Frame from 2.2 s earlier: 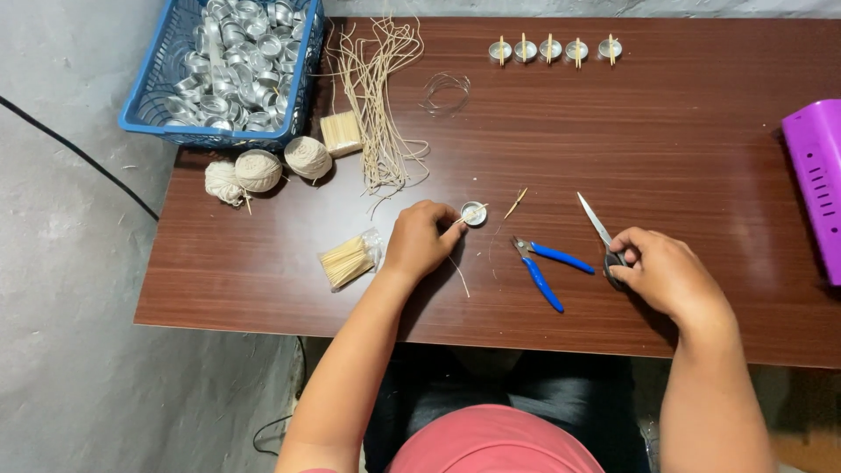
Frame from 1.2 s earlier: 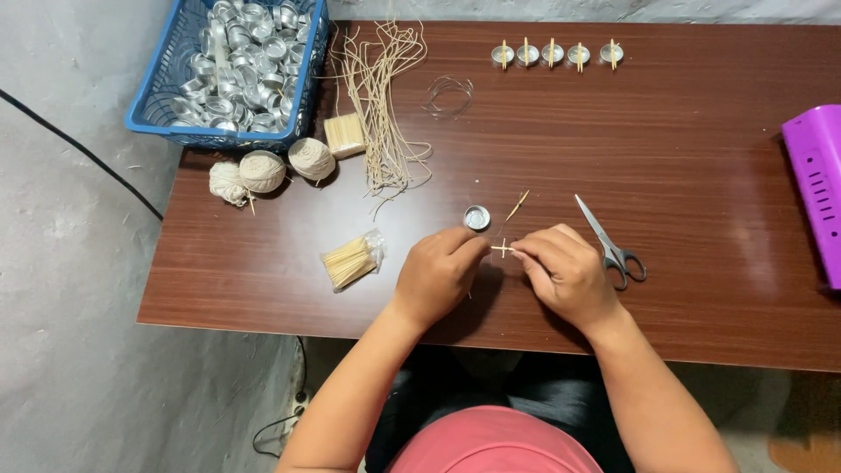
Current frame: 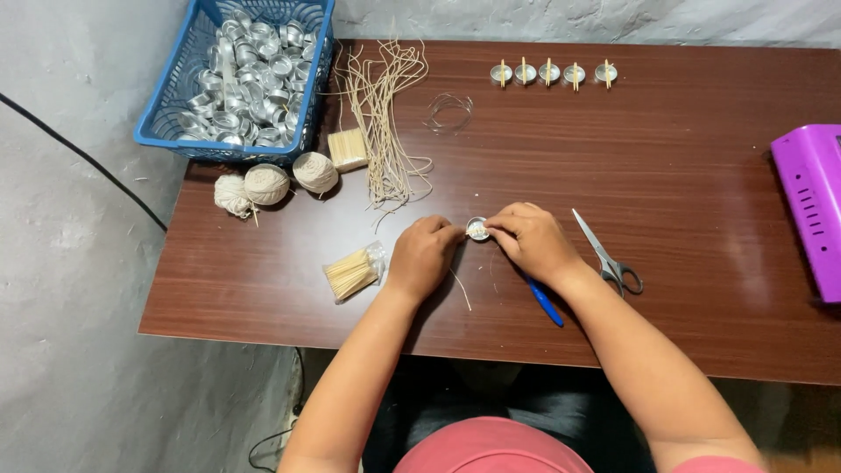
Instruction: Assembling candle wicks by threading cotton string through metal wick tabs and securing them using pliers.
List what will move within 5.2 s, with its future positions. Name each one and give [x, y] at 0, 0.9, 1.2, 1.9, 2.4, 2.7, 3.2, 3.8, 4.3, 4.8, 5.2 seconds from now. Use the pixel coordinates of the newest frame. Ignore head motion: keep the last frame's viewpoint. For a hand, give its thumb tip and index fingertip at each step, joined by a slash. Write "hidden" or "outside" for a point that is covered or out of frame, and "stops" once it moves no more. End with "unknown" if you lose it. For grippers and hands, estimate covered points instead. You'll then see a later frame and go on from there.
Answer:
left hand: [461, 235]/[463, 236] [459, 226]/[465, 232] [463, 228]/[465, 223] [469, 244]/[464, 230] [484, 250]/[473, 217] [483, 248]/[472, 217] [484, 248]/[475, 220] [487, 252]/[471, 216] [485, 250]/[468, 226] [485, 236]/[457, 221] [500, 238]/[470, 224]

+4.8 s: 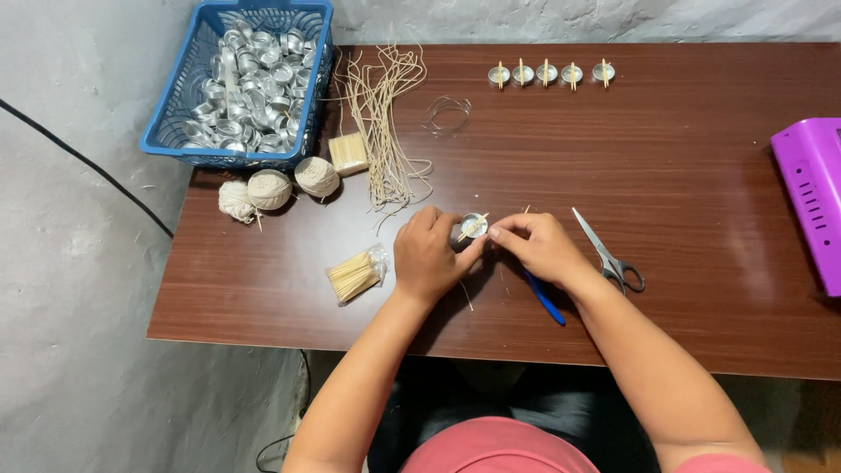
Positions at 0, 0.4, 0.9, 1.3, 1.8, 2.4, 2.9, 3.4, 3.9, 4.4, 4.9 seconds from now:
small aluminium tealight cup: [473, 226] [490, 229] [522, 198] [620, 93] [641, 58] [628, 26] [604, 45] stops
toothpick pair clamping a wick: [473, 226] [488, 228] [519, 203] [619, 108] [644, 88] [626, 67] [619, 63] [625, 54] [621, 38] [590, 44] [590, 44]
short piece of cotton wick: [467, 296] [467, 296] [467, 296] [467, 296] [467, 296] [467, 296] [467, 296] [467, 296] [467, 296] [467, 296] [444, 277]
left hand: [486, 237]/[458, 222] [501, 238]/[471, 225] [507, 255]/[469, 225] [465, 281]/[444, 266] [476, 282]/[440, 275] [476, 278]/[443, 273] [473, 279]/[441, 276] [472, 280]/[441, 279] [470, 280]/[441, 279] [465, 287]/[448, 266] [428, 267]/[440, 253]
right hand: [491, 231]/[485, 231] [505, 230]/[495, 233] [532, 201]/[525, 208] [629, 110]/[627, 113] [664, 88]/[660, 95] [643, 79]/[641, 82] [623, 84]/[625, 90] [634, 82]/[638, 84] [636, 84]/[640, 90] [620, 106]/[612, 109] [507, 292]/[499, 283]

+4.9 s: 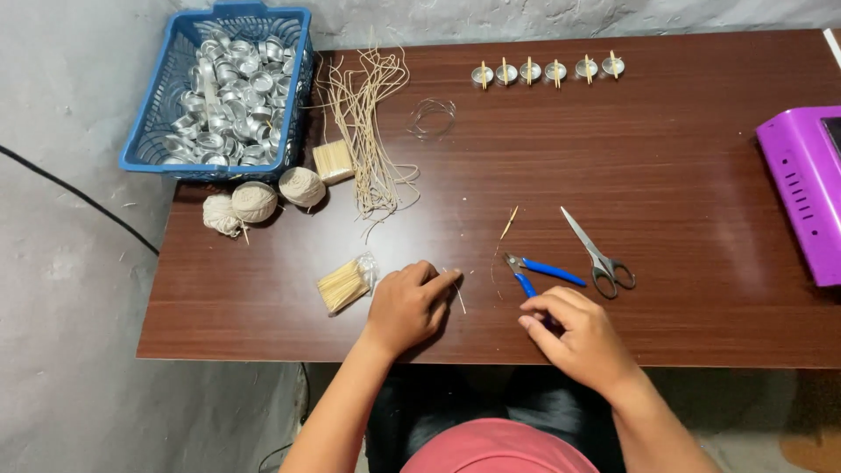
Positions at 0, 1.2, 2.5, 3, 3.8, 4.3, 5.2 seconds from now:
short piece of cotton wick: [459, 293] [440, 254] [494, 290] [526, 286] [497, 290] [507, 298] [497, 313]
left hand: [444, 289]/[457, 275] [428, 271]/[421, 257] [476, 296]/[479, 298] [474, 295]/[474, 296] [475, 295]/[483, 291] [421, 255]/[421, 258] [292, 48]/[282, 56]
right hand: [526, 319]/[518, 309] [497, 280]/[507, 281] [508, 294]/[500, 294] [558, 283]/[546, 284] [509, 301]/[507, 297] [524, 302]/[521, 299] [522, 317]/[518, 312]

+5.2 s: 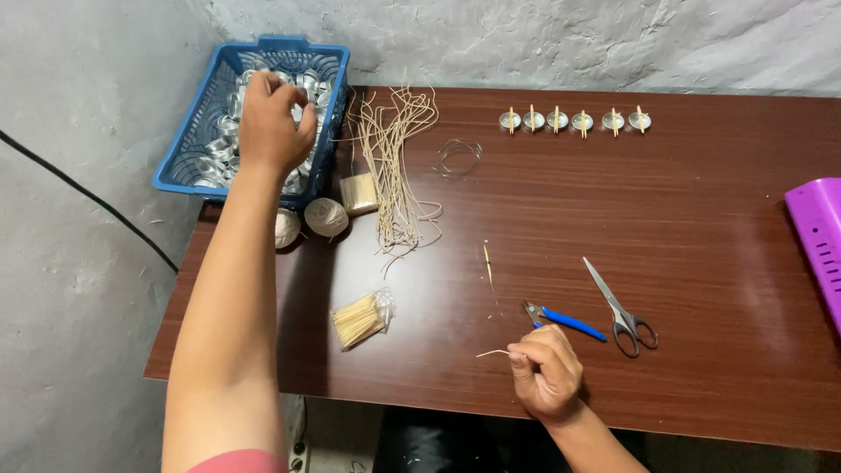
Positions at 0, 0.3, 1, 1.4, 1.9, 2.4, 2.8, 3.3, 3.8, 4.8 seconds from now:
short piece of cotton wick: [494, 352] [530, 335] [512, 289] [470, 233] [471, 244] [468, 248] [470, 248] [496, 273] [499, 285] [481, 262]
small aluminium tealight cup: [297, 113] [471, 255] [480, 292] stops
toothpick with thin wire attached: [488, 263] [488, 263] [488, 263] [488, 263] [516, 253] [544, 243] [529, 249] stops
left hand: [312, 104]/[302, 110] [464, 273]/[462, 259] [508, 299]/[515, 296] [468, 241]/[471, 247] [468, 254]/[471, 259] [464, 256]/[469, 256] [468, 257]/[472, 252] [492, 275]/[494, 275] [497, 284]/[499, 285] [467, 262]/[470, 265]
right hand: [516, 355]/[513, 351] [563, 338]/[552, 335] [520, 275]/[518, 281] [526, 267]/[510, 257] [504, 260]/[504, 264] [540, 245]/[536, 226] [532, 252]/[529, 237] [509, 273]/[507, 269] [502, 283]/[506, 282] [532, 256]/[526, 253]

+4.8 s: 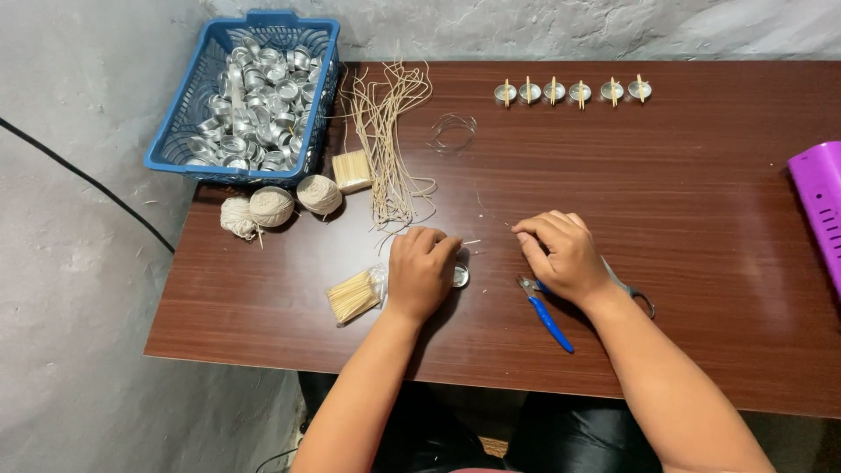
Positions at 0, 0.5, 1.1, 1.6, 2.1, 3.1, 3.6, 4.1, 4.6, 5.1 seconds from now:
open clear bag of toothpicks: [356, 296] [356, 296] [368, 281] [494, 241] [494, 242] [491, 249] [480, 240] [474, 240] [479, 250] [485, 251]
wooden toothpick: hidden hidden hidden hidden hidden [514, 243] [550, 220] [540, 249] hidden hidden
left hand: [453, 242]/[456, 245] [437, 248]/[436, 239] [366, 299]/[359, 278] [481, 251]/[485, 236] [489, 248]/[492, 241] [485, 265]/[485, 245] [474, 258]/[472, 238] [467, 257]/[467, 240] [477, 255]/[476, 251] [480, 255]/[480, 250]
right hand: [522, 234]/[515, 231] [526, 232]/[521, 234] [521, 235]/[523, 239] [515, 243]/[515, 236] [508, 250]/[512, 246] [529, 240]/[529, 239] [575, 220]/[576, 220] [541, 228]/[520, 213] [504, 255]/[498, 251] [510, 258]/[510, 259]

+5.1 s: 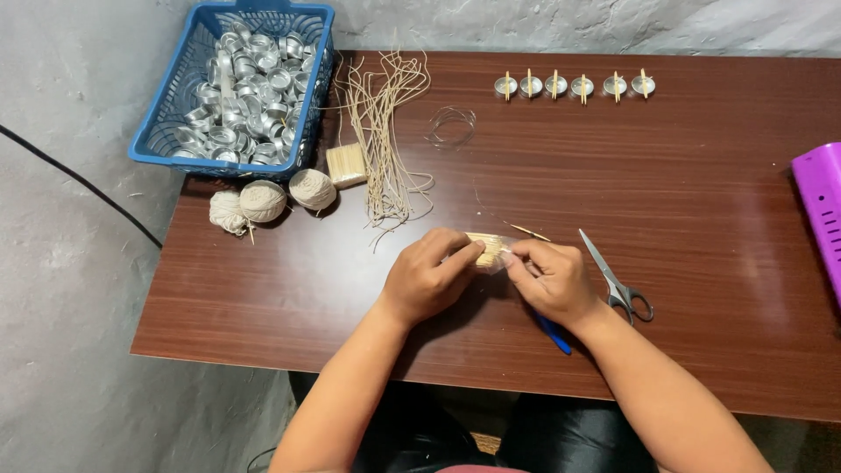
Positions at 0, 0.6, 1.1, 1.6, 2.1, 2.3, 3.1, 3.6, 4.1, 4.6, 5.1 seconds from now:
short piece of cotton wick: [469, 243] [469, 243] [469, 243] [469, 243] [469, 243] [469, 243] [469, 243] [469, 243] [469, 243] [457, 245] [512, 210]
open clear bag of toothpicks: [484, 251] [477, 244] [477, 250] [478, 251] [443, 222] [409, 228] [373, 261] stops
wooden toothpick: hidden hidden hidden hidden hidden hidden hidden [529, 256] [473, 204] [435, 197] [490, 235]
wooden toothpick: hidden hidden hidden hidden [523, 221] [527, 219] [503, 258] [519, 241] [466, 204] [432, 197] [485, 233]
left hand: [477, 254]/[478, 250] [469, 248]/[472, 241] [472, 254]/[474, 248] [471, 257]/[476, 251] [433, 237]/[430, 221] [404, 239]/[404, 223] [483, 273]/[492, 264] [519, 254]/[525, 250] [471, 221]/[474, 217] [440, 210]/[441, 207] [489, 249]/[494, 244]
right hand: [508, 257]/[508, 258] [508, 253]/[511, 257] [509, 255]/[507, 252] [504, 251]/[507, 251] [551, 227]/[550, 223] [557, 223]/[554, 222] [517, 256]/[512, 256] [536, 232]/[510, 220] [520, 234]/[509, 212] [479, 246]/[484, 246] [521, 238]/[522, 244]

